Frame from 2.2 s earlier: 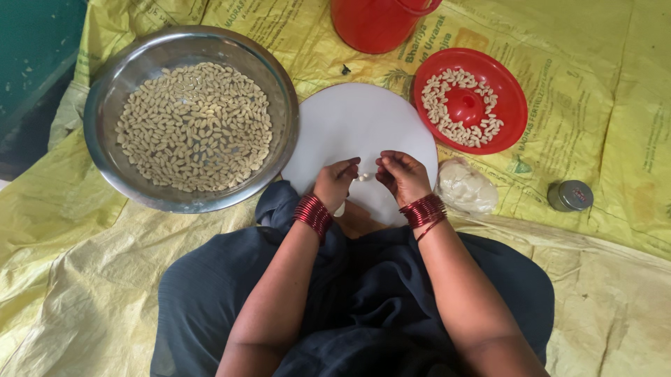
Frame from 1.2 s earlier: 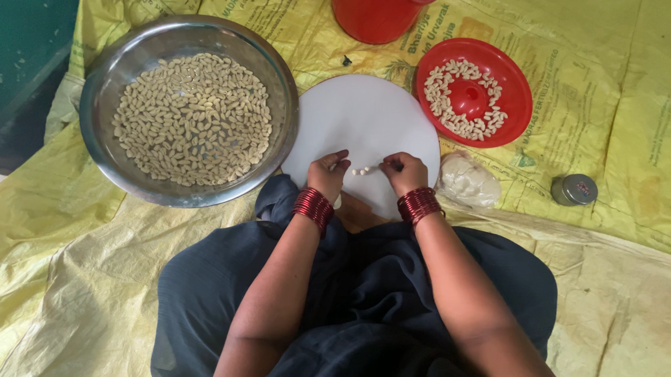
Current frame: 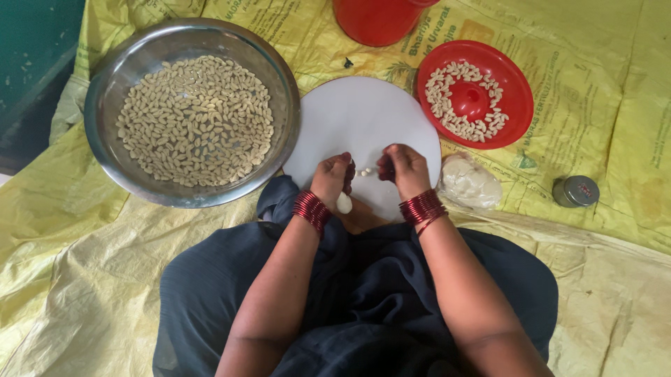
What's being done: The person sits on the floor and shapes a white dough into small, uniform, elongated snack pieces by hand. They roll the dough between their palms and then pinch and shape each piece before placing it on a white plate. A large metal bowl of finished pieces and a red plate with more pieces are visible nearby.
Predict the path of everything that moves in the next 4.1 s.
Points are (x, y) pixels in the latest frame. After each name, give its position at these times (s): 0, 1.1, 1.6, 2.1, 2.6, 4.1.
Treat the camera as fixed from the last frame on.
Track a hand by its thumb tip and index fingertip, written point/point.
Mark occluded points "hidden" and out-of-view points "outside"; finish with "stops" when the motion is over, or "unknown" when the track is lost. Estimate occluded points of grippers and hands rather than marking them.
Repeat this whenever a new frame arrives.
left hand: (348, 153)/(354, 167) (350, 157)/(356, 158) (358, 170)/(357, 165) (337, 149)/(348, 142) (360, 158)/(366, 173) (355, 162)/(363, 172)
right hand: (393, 146)/(386, 154) (392, 151)/(388, 147) (374, 173)/(374, 171) (358, 182)/(353, 178) (374, 161)/(372, 160) (379, 158)/(374, 159)

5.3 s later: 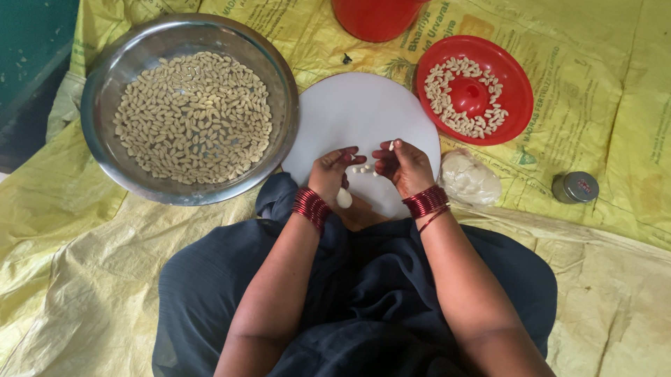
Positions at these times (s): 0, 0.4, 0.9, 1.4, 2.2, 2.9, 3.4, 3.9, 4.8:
small white dough piece: (391, 146) (384, 150) (387, 152) (371, 164) hidden hidden hidden hidden hidden
left hand: (349, 157)/(358, 152) (361, 167)/(358, 160) (351, 155)/(356, 157) (351, 164)/(347, 162) (355, 170)/(360, 175) (321, 165)/(323, 163) (328, 169)/(326, 172) (347, 168)/(348, 165) (337, 147)/(353, 149)
right hand: (399, 142)/(386, 147) (384, 155)/(385, 143) (390, 144)/(383, 152) (374, 163)/(374, 165) (363, 174)/(360, 155) (378, 164)/(381, 161) (381, 172)/(379, 169) (370, 171)/(367, 161) (353, 178)/(352, 173)

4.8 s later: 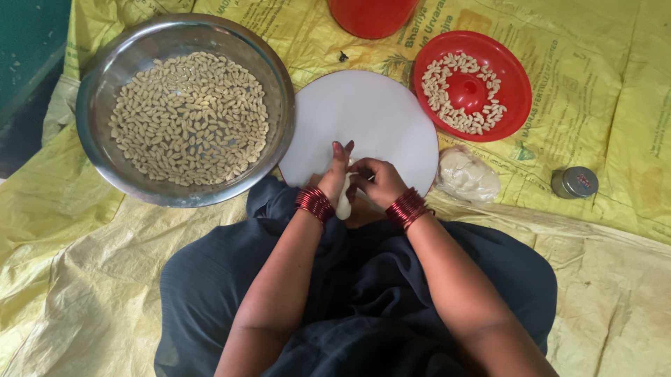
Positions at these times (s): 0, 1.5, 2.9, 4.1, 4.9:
left hand: (335, 146)/(352, 148) (344, 157)/(354, 161) (346, 167)/(347, 161) (340, 148)/(360, 170) (361, 159)/(365, 156)
right hand: (352, 178)/(351, 172) (378, 149)/(373, 152) (371, 178)/(377, 168) (354, 175)/(354, 169) (369, 161)/(365, 158)

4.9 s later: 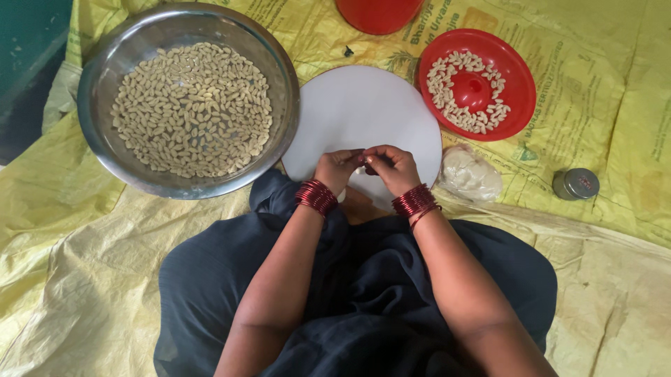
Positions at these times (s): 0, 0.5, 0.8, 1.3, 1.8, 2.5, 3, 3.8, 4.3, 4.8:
left hand: (362, 156)/(366, 152) (358, 153)/(360, 150) (355, 160)/(363, 151) (359, 158)/(366, 156) (357, 158)/(363, 165) (349, 160)/(347, 160) (347, 155)/(353, 152) (356, 160)/(359, 164) (333, 154)/(342, 163) (353, 166)/(355, 169)
right hand: (370, 158)/(366, 154) (370, 156)/(367, 154) (370, 158)/(368, 155) (369, 160)/(371, 153) (366, 160)/(366, 153) (367, 159)/(370, 156) (380, 150)/(375, 149) (362, 164)/(361, 157) (406, 142)/(397, 151) (377, 169)/(380, 167)

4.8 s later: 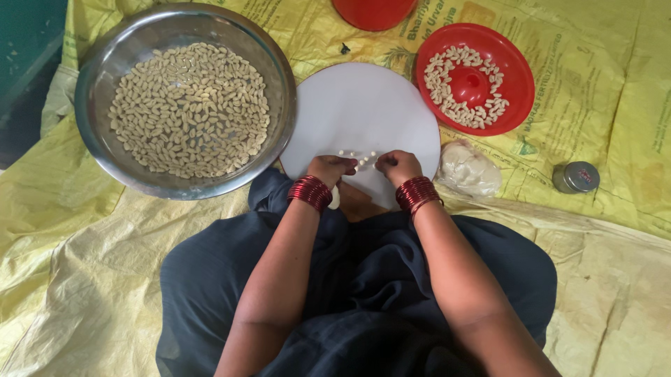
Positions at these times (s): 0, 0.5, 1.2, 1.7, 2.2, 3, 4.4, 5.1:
white dough strip: (334, 198) (335, 197) (332, 200) (335, 200) (343, 194) (339, 199) (335, 195) (328, 182)
left hand: (352, 162)/(354, 165) (350, 163)/(354, 159) (347, 168)/(346, 163) (348, 159)/(349, 159) (330, 137)/(340, 138) (353, 150)/(357, 156) (356, 158)/(359, 166) (320, 136)/(329, 149)
right hand: (377, 164)/(380, 162) (370, 175)/(373, 169) (374, 164)/(376, 163) (367, 172)/(370, 166) (351, 173)/(350, 172) (370, 152)/(369, 149) (360, 161)/(358, 153) (426, 126)/(414, 136)

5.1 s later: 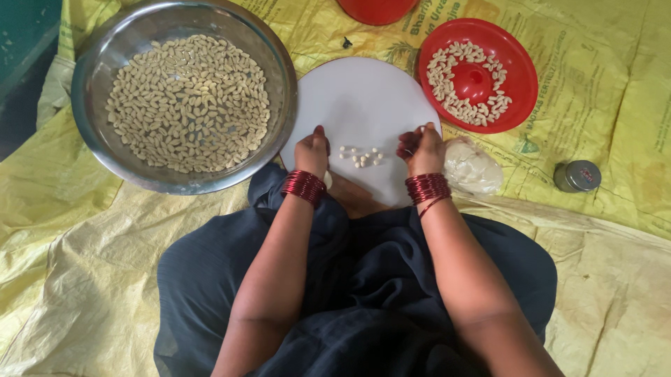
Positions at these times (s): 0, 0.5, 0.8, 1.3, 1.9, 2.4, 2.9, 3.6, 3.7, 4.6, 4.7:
white dough strip: (328, 180) (333, 194) (335, 203) (342, 192) (340, 201) (337, 194) (339, 192) (337, 191) (336, 191) (331, 189) (331, 188)
left hand: (320, 133)/(329, 147) (344, 165)/(341, 164) (347, 159)/(348, 160) (335, 138)/(345, 141) (350, 141)/(363, 171) (353, 153)/(356, 143) (351, 154)/(357, 158) (351, 154)/(355, 160) (356, 151)/(358, 155) (346, 153)/(341, 153) (342, 149)/(343, 150)
right hand: (427, 125)/(416, 134) (374, 167)/(377, 161) (371, 166)/(369, 160) (351, 169)/(350, 164) (386, 139)/(385, 140) (368, 154)/(365, 148) (364, 153)/(362, 151) (361, 156)/(361, 149) (363, 154)/(363, 151) (393, 140)/(392, 141) (393, 144)/(390, 141)

